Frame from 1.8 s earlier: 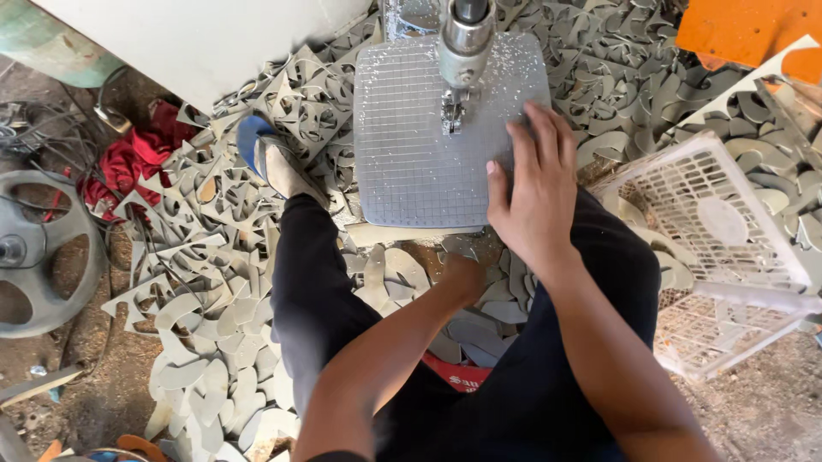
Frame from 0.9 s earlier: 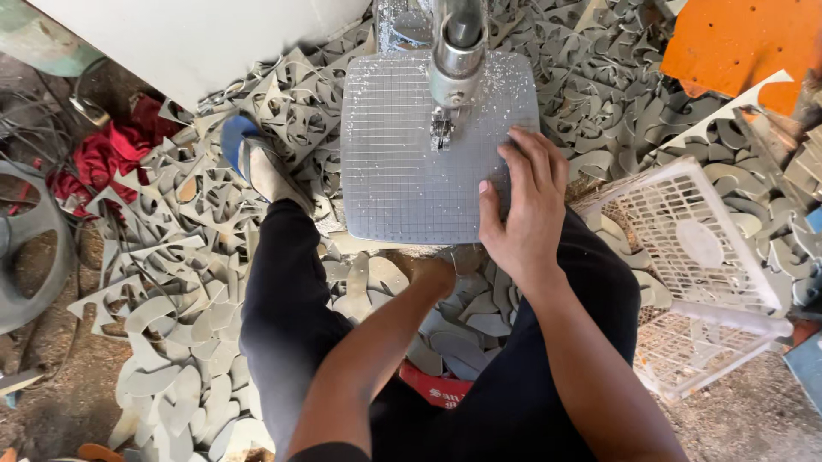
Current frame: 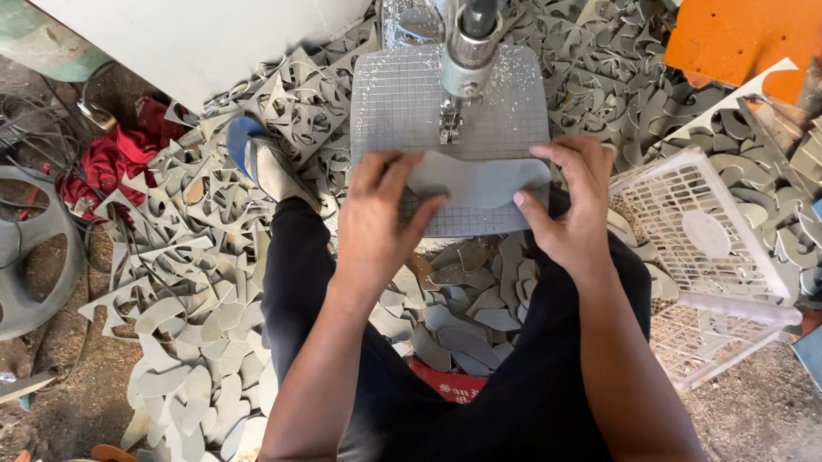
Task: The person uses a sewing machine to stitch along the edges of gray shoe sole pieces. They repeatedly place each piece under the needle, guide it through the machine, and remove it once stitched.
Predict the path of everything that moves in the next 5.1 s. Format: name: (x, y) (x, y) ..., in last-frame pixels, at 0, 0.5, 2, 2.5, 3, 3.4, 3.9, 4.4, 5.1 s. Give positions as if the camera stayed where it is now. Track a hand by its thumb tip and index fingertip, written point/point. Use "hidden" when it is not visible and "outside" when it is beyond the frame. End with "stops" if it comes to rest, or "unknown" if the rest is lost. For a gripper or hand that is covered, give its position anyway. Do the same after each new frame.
gray curved shoe sole piece: (475, 180) (476, 182) (472, 178) (469, 176) (465, 171) (465, 167) (462, 163) (461, 161) (469, 165)
left hand: (442, 201)/(416, 155) (450, 205)/(424, 161) (452, 195)/(425, 155) (446, 190)/(424, 148) (457, 188)/(422, 140) (464, 184)/(422, 130) (459, 179)/(424, 125) (454, 172)/(423, 113) (452, 163)/(429, 99)
right hand: (518, 192)/(535, 148) (489, 216)/(498, 175) (485, 206)/(496, 175) (480, 207)/(494, 176) (473, 204)/(489, 178) (471, 199)/(489, 174) (467, 198)/(489, 177) (461, 194)/(486, 177) (480, 204)/(507, 176)

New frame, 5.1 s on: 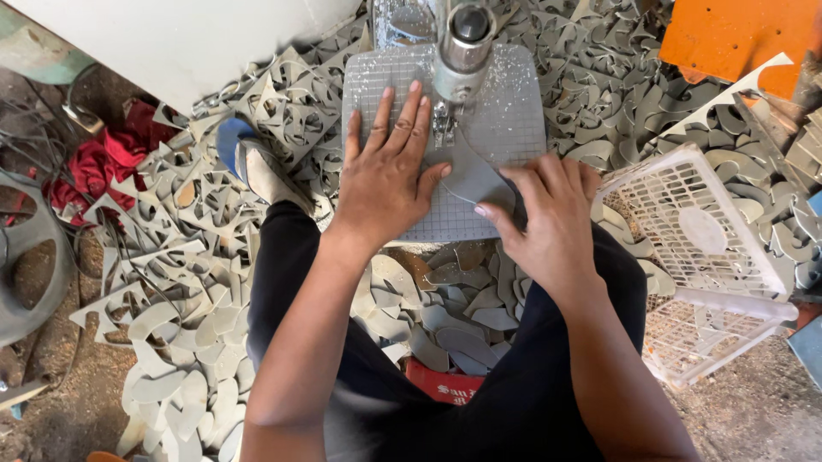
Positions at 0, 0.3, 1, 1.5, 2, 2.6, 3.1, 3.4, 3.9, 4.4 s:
gray curved shoe sole piece: (464, 167) (460, 163) (454, 157) (455, 155) (452, 151) (451, 151) (448, 149) (447, 150) (443, 150) (441, 144)
left hand: (447, 165)/(422, 99) (447, 166)/(426, 95) (445, 160)/(403, 89) (445, 161)/(416, 121) (453, 182)/(418, 120) (443, 175)/(425, 111) (436, 165)/(409, 101) (448, 175)/(422, 140) (456, 205)/(415, 133) (449, 191)/(415, 127)
right hand: (475, 206)/(502, 178) (476, 203)/(502, 188) (467, 198)/(494, 190) (461, 196)/(491, 191) (467, 216)/(484, 190) (444, 221)/(484, 140) (434, 224)/(483, 117) (424, 217)/(480, 120) (441, 225)/(484, 127) (441, 213)/(487, 129)

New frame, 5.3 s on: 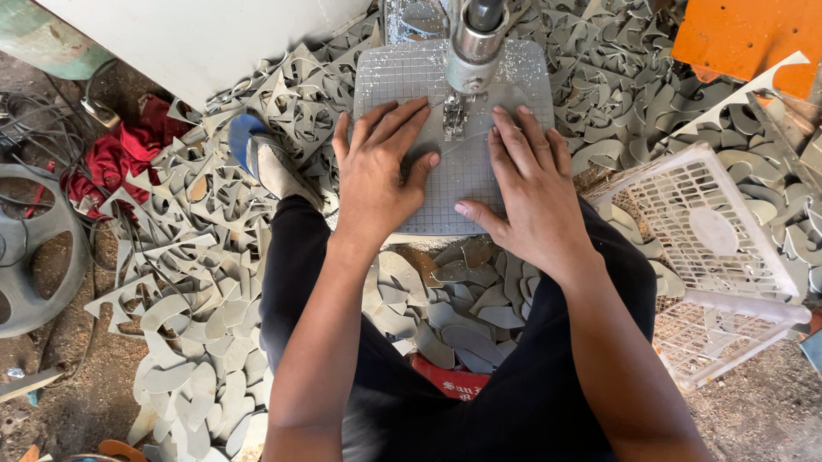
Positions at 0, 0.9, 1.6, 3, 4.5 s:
gray curved shoe sole piece: (456, 123) (457, 118) (464, 98) hidden hidden
left hand: (433, 162)/(426, 111) (432, 140)/(416, 105) (430, 116)/(403, 86) (483, 332)/(475, 318) (465, 219)/(463, 204)
right hand: (459, 206)/(499, 137) (465, 212)/(494, 151) (465, 191)/(491, 132) (687, 192)/(722, 156) (571, 193)/(552, 175)

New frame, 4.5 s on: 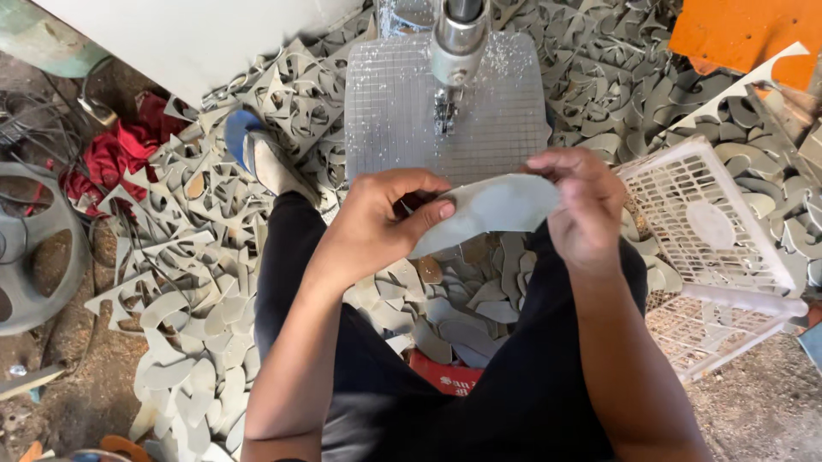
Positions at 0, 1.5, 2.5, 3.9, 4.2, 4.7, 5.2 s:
gray curved shoe sole piece: (485, 209) (472, 175) (475, 172) (470, 165) (467, 162) (464, 160) (462, 156)
left hand: (456, 212)/(454, 198) (415, 192)/(421, 173) (446, 191)/(426, 159) (446, 179)/(424, 143) (443, 176)/(422, 138) (440, 172)/(423, 131) (435, 167)/(426, 118)
right hand: (562, 186)/(543, 168) (504, 205)/(509, 179) (501, 198)/(504, 162) (499, 193)/(499, 166) (494, 191)/(495, 173) (488, 192)/(491, 178) (480, 193)/(489, 182)

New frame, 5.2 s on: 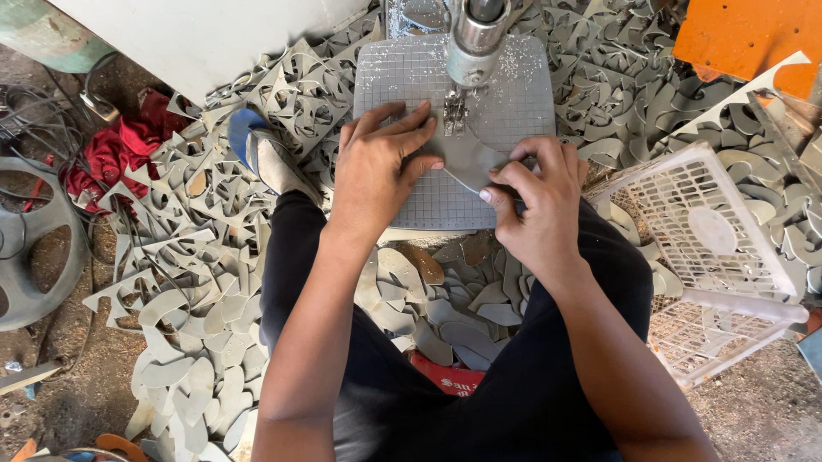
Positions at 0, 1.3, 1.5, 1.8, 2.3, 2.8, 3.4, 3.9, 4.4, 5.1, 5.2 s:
gray curved shoe sole piece: (469, 158) (461, 147) (461, 145) (461, 144) (457, 140) (455, 138) (455, 133) (455, 138) stops
left hand: (442, 168)/(434, 119) (467, 181)/(433, 104) (469, 177)/(432, 101) (468, 172)/(433, 96) (463, 166)/(425, 89) (456, 160)/(421, 89) (449, 148)/(415, 85) (448, 151)/(429, 125) (485, 205)/(429, 127) (479, 198)/(431, 120) (477, 199)/(430, 120)
right hand: (486, 195)/(496, 184) (476, 185)/(489, 177) (473, 183)/(488, 175) (472, 181)/(490, 173) (463, 180)/(484, 170) (453, 176)/(477, 164) (440, 168)/(468, 155) (439, 176)/(470, 172) (504, 144)/(495, 100) (503, 147)/(489, 107) (503, 146)/(489, 106)

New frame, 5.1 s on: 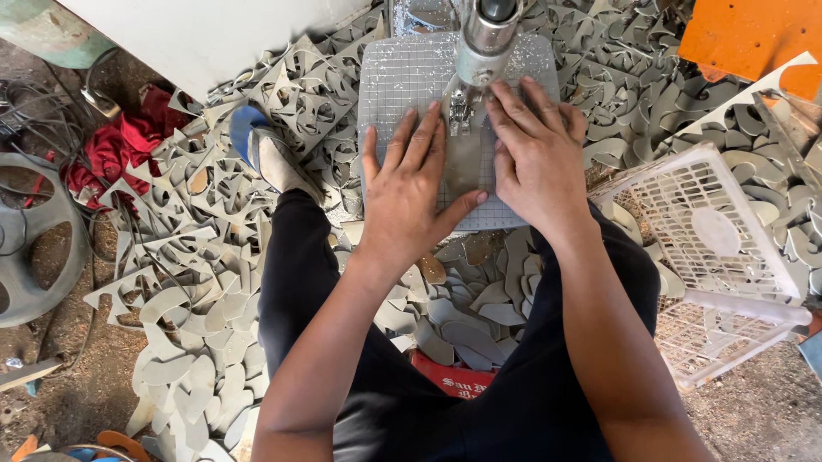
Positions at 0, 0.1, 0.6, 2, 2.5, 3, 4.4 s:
gray curved shoe sole piece: (464, 142) (463, 143) (460, 137) (458, 126) (462, 119) (468, 114) (477, 116)
left hand: (484, 198)/(436, 119) (482, 199)/(435, 119) (472, 200)/(433, 120) (450, 187)/(385, 89) (438, 177)/(371, 84) (430, 162)/(361, 81) (425, 115)/(349, 46)
right hand: (508, 146)/(494, 106) (507, 146)/(494, 105) (508, 144)/(496, 105) (510, 147)/(499, 112) (509, 150)/(499, 118) (511, 155)/(500, 125) (496, 183)/(495, 150)

